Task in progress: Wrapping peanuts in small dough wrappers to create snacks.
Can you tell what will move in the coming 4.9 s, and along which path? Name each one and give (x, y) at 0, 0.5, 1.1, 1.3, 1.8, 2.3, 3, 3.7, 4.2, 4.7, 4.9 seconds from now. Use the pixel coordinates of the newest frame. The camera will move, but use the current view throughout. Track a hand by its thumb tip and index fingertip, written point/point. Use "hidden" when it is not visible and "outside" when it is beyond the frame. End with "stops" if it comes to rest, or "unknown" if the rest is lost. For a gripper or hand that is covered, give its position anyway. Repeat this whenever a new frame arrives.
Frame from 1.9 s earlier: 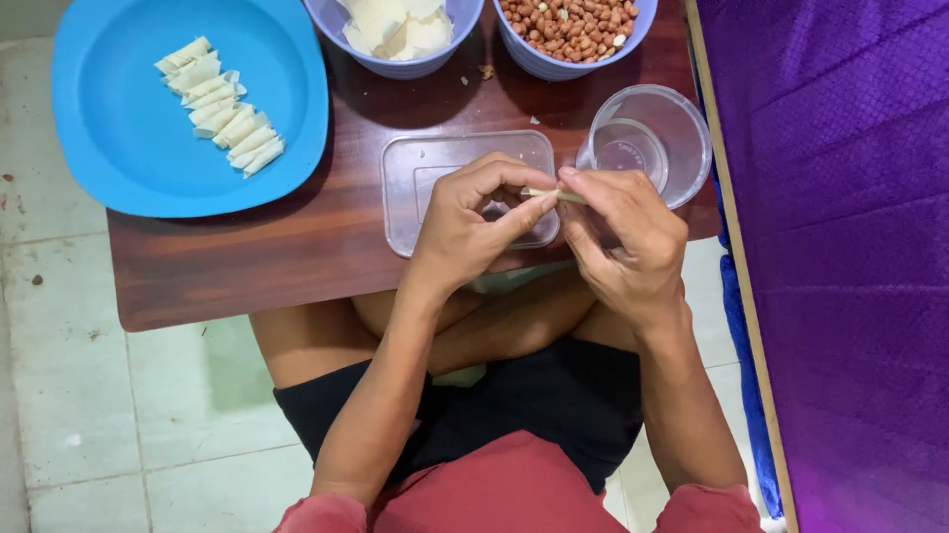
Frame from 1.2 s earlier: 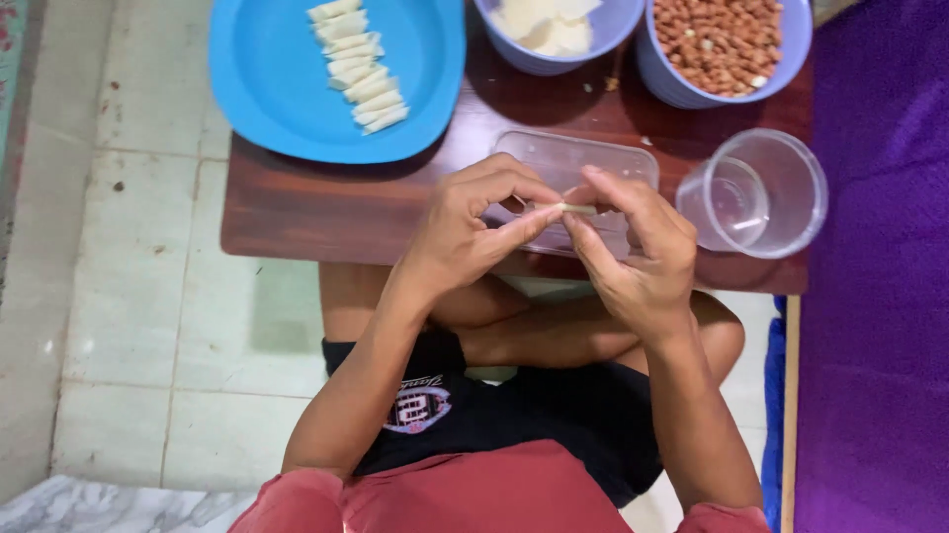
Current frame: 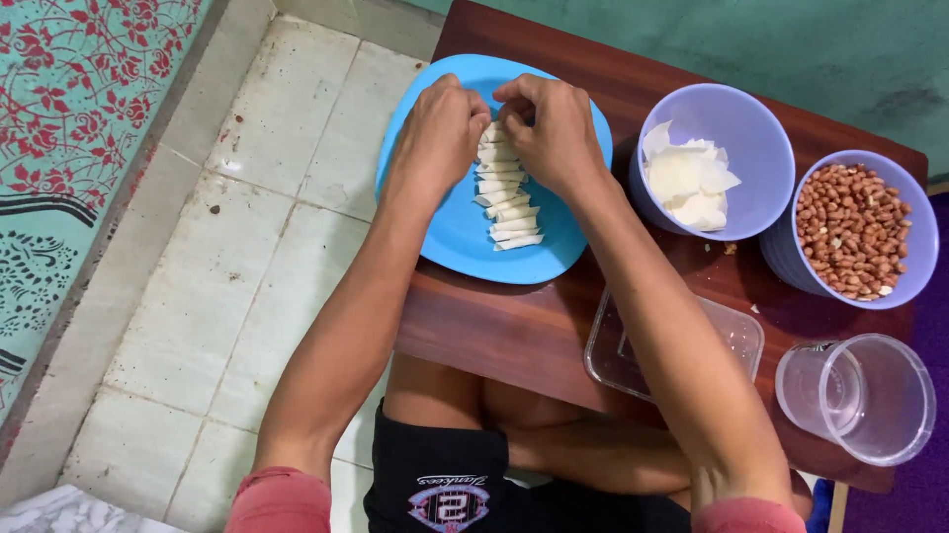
small rolled dough wrapper: (494, 116) (521, 121) stops
flat white dough wrapper: hidden hidden hidden hidden hidden (724, 251) (753, 322) (733, 297) (740, 302) (738, 336) (699, 356)
left hand: (477, 118)/(478, 127) (487, 107)/(489, 104) (723, 272)/(740, 263) (725, 275)/(741, 259) (722, 299)/(751, 285) (702, 232)/(707, 236) (713, 320)/(731, 319) (724, 276)/(729, 269) (729, 287)/(729, 276) (695, 369)/(691, 261) (620, 448)/(660, 329)
right hand: (513, 118)/(503, 96) (533, 129)/(523, 105) (757, 290)/(773, 265) (746, 296)/(778, 261) (757, 318)/(786, 289) (751, 314)/(774, 286) (750, 327)/(816, 289) (744, 303)/(759, 306) (776, 303)/(773, 296) (762, 349)/(774, 327) (716, 388)/(700, 366)

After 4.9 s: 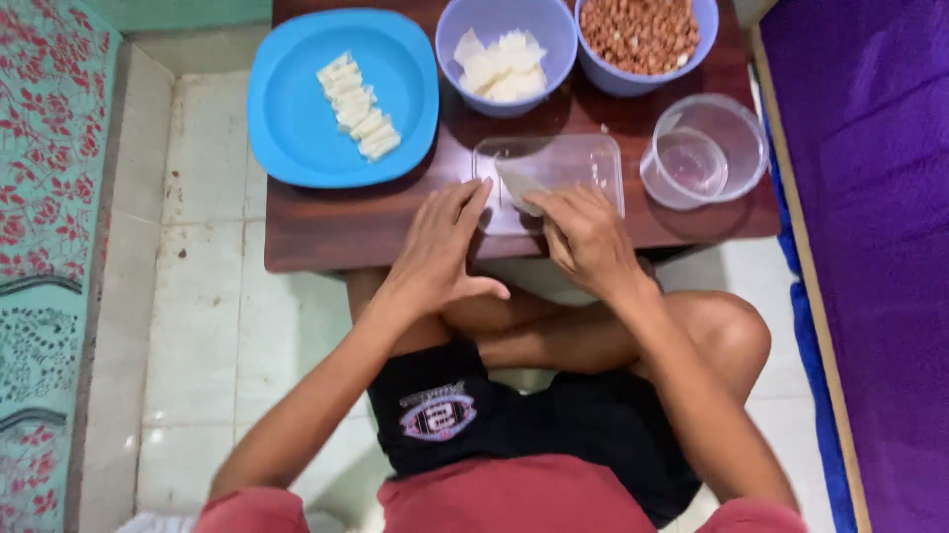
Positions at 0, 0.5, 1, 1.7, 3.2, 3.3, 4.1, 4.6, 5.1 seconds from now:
flat white dough wrapper: (520, 187) (507, 176) (510, 170) (503, 175) (509, 185) stops
left hand: (507, 301)/(490, 180) (481, 246)/(491, 184) (481, 247)/(492, 181) (478, 251)/(485, 184) (475, 260)/(491, 194) (477, 261)/(491, 195) (475, 266)/(491, 185) (476, 268)/(490, 189) (463, 265)/(489, 189)
right hand: (545, 209)/(525, 195) (552, 249)/(513, 194) (557, 233)/(510, 187) (559, 244)/(506, 194) (558, 249)/(509, 203) (558, 250)/(510, 203) (564, 251)/(515, 197) (563, 252)/(512, 198) (553, 245)/(508, 202)

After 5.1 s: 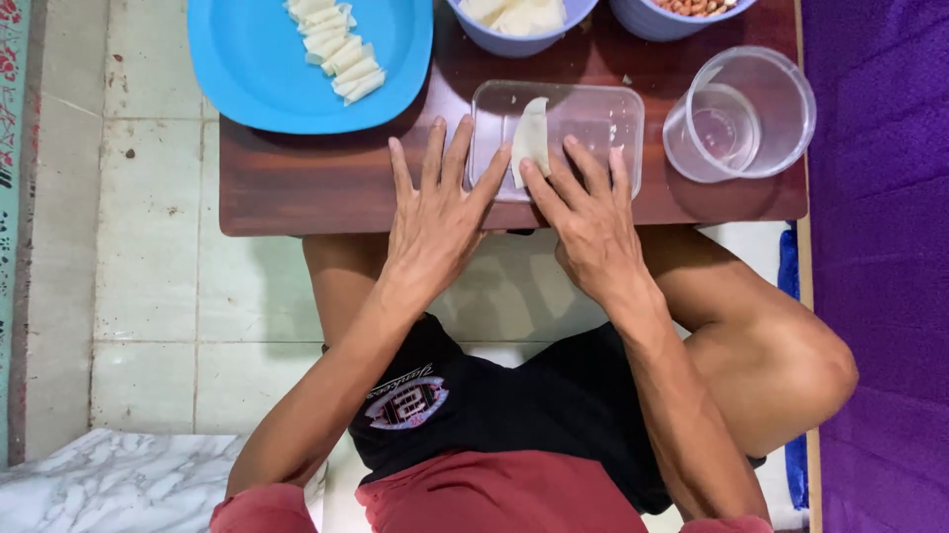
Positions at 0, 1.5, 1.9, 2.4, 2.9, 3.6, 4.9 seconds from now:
flat white dough wrapper: (531, 142) (531, 144) (525, 142) (529, 151) (534, 147) (569, 131) (533, 123)
left hand: (472, 232)/(502, 149) (471, 228)/(504, 149) (462, 220)/(506, 142) (463, 225)/(509, 149) (480, 234)/(509, 156) (539, 155)/(530, 82) (544, 115)/(540, 109)
right hand: (575, 214)/(525, 164) (573, 222)/(526, 165) (561, 217)/(524, 160) (563, 226)/(528, 170) (571, 236)/(537, 167) (579, 159)/(602, 124) (562, 123)/(570, 121)

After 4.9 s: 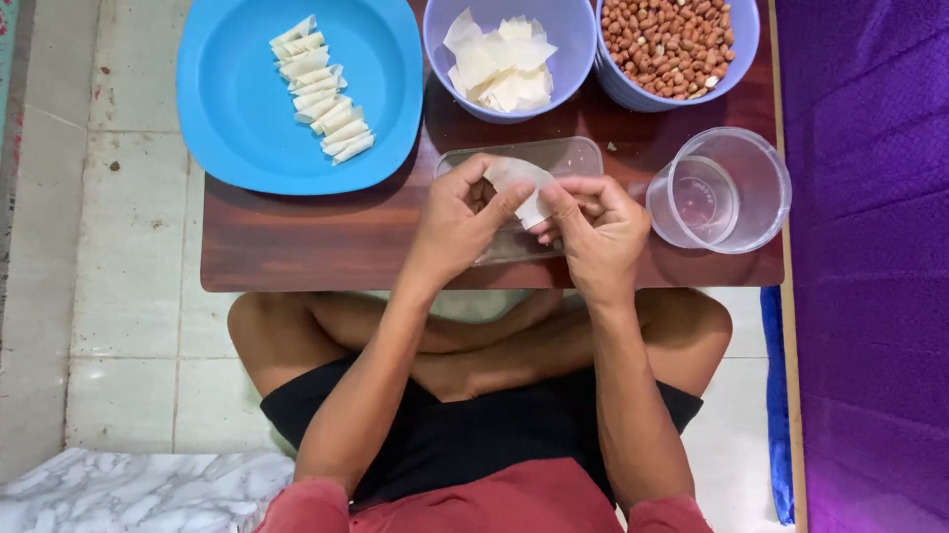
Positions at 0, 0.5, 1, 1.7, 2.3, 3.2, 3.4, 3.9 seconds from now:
flat white dough wrapper: (523, 188) (529, 202) (533, 218) (534, 223) (536, 214) (522, 208) (523, 209) (533, 204)
left hand: (535, 185)/(531, 178) (531, 192)/(532, 189) (526, 209)/(527, 207) (529, 216)/(530, 220) (515, 206)/(531, 189) (515, 196)/(508, 196) (514, 202)/(505, 203) (519, 200)/(514, 162)
right hand: (550, 188)/(558, 185) (561, 192)/(566, 171) (568, 215)/(557, 187) (556, 209)/(560, 182) (562, 207)/(557, 179) (533, 192)/(537, 188) stops

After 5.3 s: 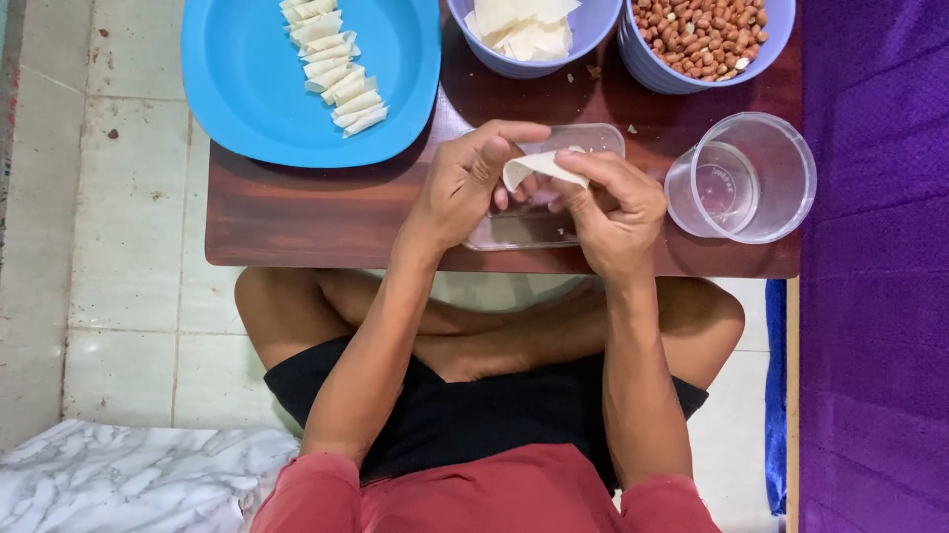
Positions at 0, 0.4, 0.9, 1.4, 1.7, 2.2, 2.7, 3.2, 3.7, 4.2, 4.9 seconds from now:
flat white dough wrapper: (540, 167) (537, 165) (542, 166) (550, 160) (544, 160) (543, 153) (543, 174) (530, 185) (531, 186) (530, 189) (541, 176)
left hand: (501, 137)/(544, 132) (542, 175)/(542, 142) (532, 161)/(533, 142) (528, 147)/(534, 135) (541, 171)/(539, 155) (538, 168)/(538, 148) (534, 166)/(542, 161) (534, 165)/(532, 158) (534, 159)/(538, 156) (534, 165)/(540, 157) (537, 170)/(543, 149)
right hand: (548, 175)/(555, 160) (559, 169)/(575, 128) (569, 161)/(565, 145) (568, 153)/(554, 144) (566, 154)/(555, 150) (581, 152)/(560, 132) (567, 157)/(563, 151) (550, 167)/(550, 151) (549, 170)/(547, 169) (549, 173)/(547, 173) (563, 162)/(557, 158)

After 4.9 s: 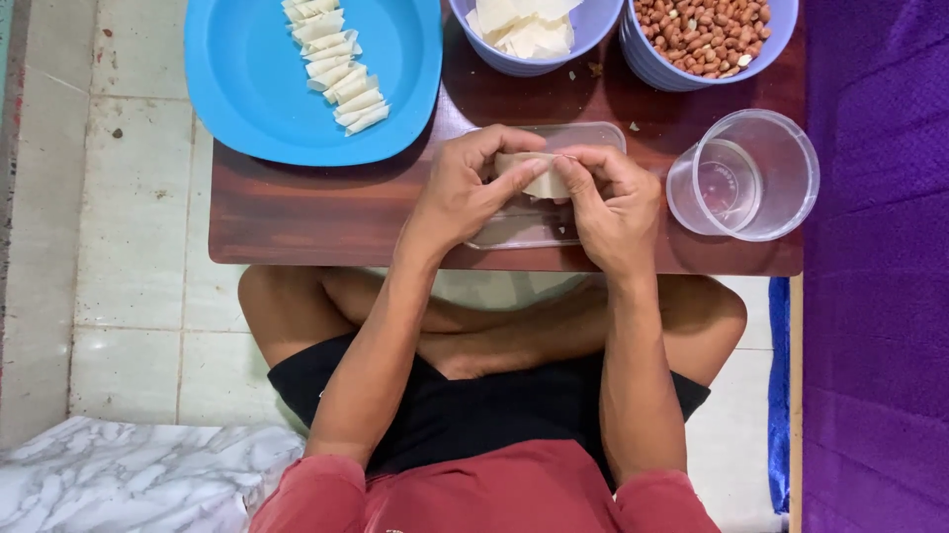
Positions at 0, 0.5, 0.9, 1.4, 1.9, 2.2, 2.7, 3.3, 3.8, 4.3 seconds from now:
flat white dough wrapper: (541, 175) (544, 165) (552, 158) (551, 151) (542, 163) (538, 175) (542, 178) (548, 183) (552, 168) (543, 158)
left hand: (538, 169)/(544, 148) (529, 154)/(529, 134) (520, 139)/(518, 127) (519, 137)/(520, 124) (537, 167)/(530, 117) (544, 167)/(540, 150) (547, 165)/(537, 161) (555, 171)/(546, 182) (539, 149)/(538, 162) (517, 115)/(536, 105)
right hand: (563, 161)/(557, 157) (547, 165)/(550, 150) (571, 155)/(563, 140) (570, 153)/(569, 128) (561, 164)/(568, 145) (557, 161)/(556, 149) (555, 164)/(556, 160) (557, 163)/(556, 162) (587, 150)/(572, 157) (568, 166)/(558, 157)

